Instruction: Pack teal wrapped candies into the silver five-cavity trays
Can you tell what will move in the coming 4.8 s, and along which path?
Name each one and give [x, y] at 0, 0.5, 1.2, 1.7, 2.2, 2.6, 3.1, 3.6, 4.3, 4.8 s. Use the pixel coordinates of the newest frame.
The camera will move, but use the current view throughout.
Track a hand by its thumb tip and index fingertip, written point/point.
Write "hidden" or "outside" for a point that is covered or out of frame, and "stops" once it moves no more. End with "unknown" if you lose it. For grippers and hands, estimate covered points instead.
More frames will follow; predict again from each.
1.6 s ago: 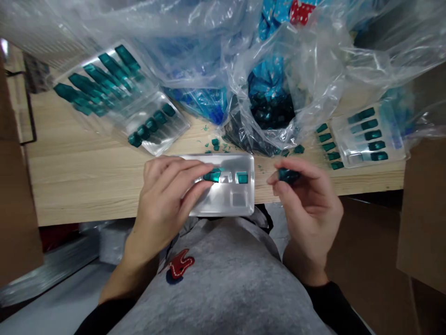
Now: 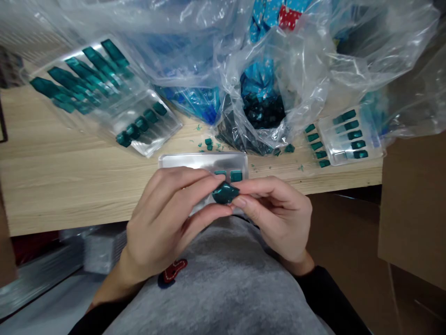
teal candy: [225, 194] [220, 190] [205, 204] [218, 199] [258, 162] [270, 157] [298, 154] [214, 178] [202, 175] [204, 177]
left hand: [226, 207]/[238, 180] [212, 194]/[226, 172] [211, 198]/[204, 201] [211, 211]/[221, 206] [172, 184]/[182, 178] [179, 187]/[193, 185] [163, 176]/[167, 172] [142, 188]/[152, 179] [171, 211]/[180, 214] unknown
right hand: [226, 199]/[227, 190] [224, 199]/[219, 208] [203, 220]/[199, 200] [203, 219]/[212, 198] [268, 157]/[252, 179] [267, 148]/[257, 177] [302, 162]/[311, 151] [204, 189]/[205, 179] [197, 190]/[192, 171] [267, 112]/[255, 104]

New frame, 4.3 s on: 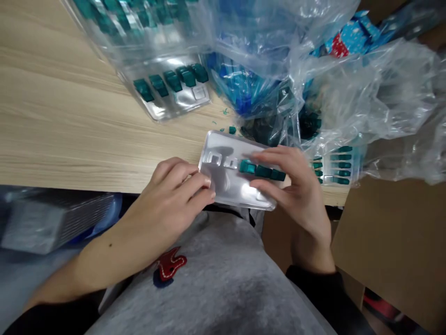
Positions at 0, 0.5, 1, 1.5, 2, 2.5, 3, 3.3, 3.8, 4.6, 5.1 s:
teal candy: hidden hidden hidden [308, 111] [372, 161] [321, 139] [323, 169] [321, 165] [299, 169] [230, 163] [230, 164]
small teal candy piece: hidden hidden hidden hidden [260, 146] [235, 131] stops
right hand: [246, 181]/[250, 161] [329, 128]/[320, 117] [269, 115]/[268, 112] [317, 107]/[313, 101] [392, 167]/[429, 146] [335, 151]/[355, 112] unknown

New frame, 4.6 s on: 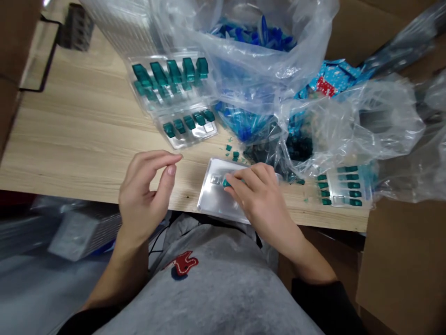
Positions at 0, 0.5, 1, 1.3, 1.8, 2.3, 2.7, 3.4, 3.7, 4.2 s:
silver five-cavity tray: [230, 193] [230, 193] [230, 193] [230, 193] [230, 193] [230, 193] [230, 193] [230, 193] [230, 193] [241, 196]
teal candy: hidden hidden hidden [293, 144] [262, 169] [246, 183] [236, 182] [219, 179] stops
left hand: [171, 167]/[182, 158] [170, 167]/[180, 158] [194, 167]/[202, 163] [206, 167]/[216, 161] [265, 181]/[291, 160] [248, 192]/[251, 195] [236, 192]/[236, 184] [206, 136]/[215, 128] [204, 148]/[208, 143] [231, 217]/[228, 222]
right hand: [224, 186]/[224, 181] [283, 151]/[276, 152] [288, 157]/[277, 158] [306, 143]/[299, 135] [288, 188]/[307, 158] [262, 190]/[263, 172] [239, 196]/[241, 176] [216, 183]/[217, 177] [213, 175]/[216, 180] [288, 189]/[287, 175]

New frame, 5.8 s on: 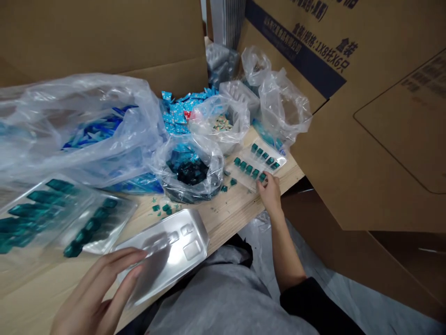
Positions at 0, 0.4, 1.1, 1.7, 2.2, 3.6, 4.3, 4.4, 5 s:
teal candy: hidden hidden hidden [183, 169] [145, 194] [172, 230] hidden hidden hidden
teal candy: hidden hidden hidden hidden [154, 204] hidden [157, 234] [151, 233] [130, 245]
teal candy: hidden hidden hidden hidden [159, 196] hidden [162, 220] [159, 223] [150, 234]
teal candy: hidden hidden hidden hidden [166, 202] hidden [166, 225] [163, 228] [156, 233]
right hand: [258, 180]/[262, 171] [200, 171]/[192, 171] [176, 178]/[178, 173] [178, 176]/[179, 175] [129, 183]/[151, 181] [177, 236]/[170, 237] [145, 203]/[146, 203] [137, 211]/[140, 204] [132, 250]/[121, 239]

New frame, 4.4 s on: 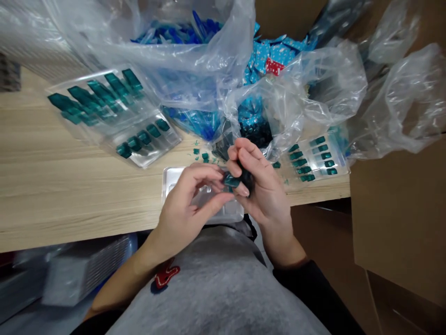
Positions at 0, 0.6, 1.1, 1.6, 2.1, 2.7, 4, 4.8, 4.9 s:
teal candy: [231, 181] [216, 184] [218, 187] [211, 192] [202, 207] [216, 207] [215, 186] hidden hidden
teal candy: [245, 176] [243, 184] [242, 189] [243, 197] [241, 197] [240, 197] hidden [230, 191] [216, 182]
teal candy: [249, 183] [250, 186] [250, 193] [249, 200] [248, 200] [246, 200] hidden [243, 197] [243, 197]
left hand: [228, 192]/[224, 181] [214, 185]/[209, 180] [213, 196]/[213, 195] [202, 195]/[212, 184] [205, 197]/[211, 197] [203, 198]/[220, 195] [161, 162]/[168, 167] [223, 189]/[228, 183] [215, 185]/[218, 180]
right hand: [233, 151]/[229, 145] [218, 189]/[213, 173] [214, 191]/[214, 175] [220, 192]/[208, 190] [211, 211]/[197, 200] [217, 213]/[210, 191] [217, 190]/[218, 191] [239, 161]/[208, 142] [224, 182]/[207, 155]

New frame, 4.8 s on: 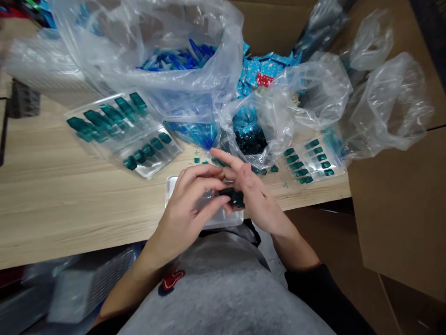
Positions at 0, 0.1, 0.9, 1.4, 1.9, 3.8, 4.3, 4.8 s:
teal candy: [227, 195] [214, 187] [206, 188] [201, 196] [199, 204] [198, 193] stops
teal candy: [238, 199] [238, 199] [238, 196] [228, 210] hidden [217, 185] [198, 186] [197, 203]
left hand: [221, 193]/[225, 187] [213, 189]/[216, 185] [203, 197]/[201, 188] [196, 193]/[208, 185] [202, 199]/[194, 193] [212, 190]/[213, 176] [196, 191]/[197, 173] [194, 206]/[195, 198]
right hand: [231, 166]/[205, 151] [219, 186]/[205, 163] [210, 196]/[205, 194] [207, 200]/[200, 204] [203, 212]/[194, 202] [223, 158]/[196, 140] [201, 190]/[198, 183] [196, 194]/[198, 201]

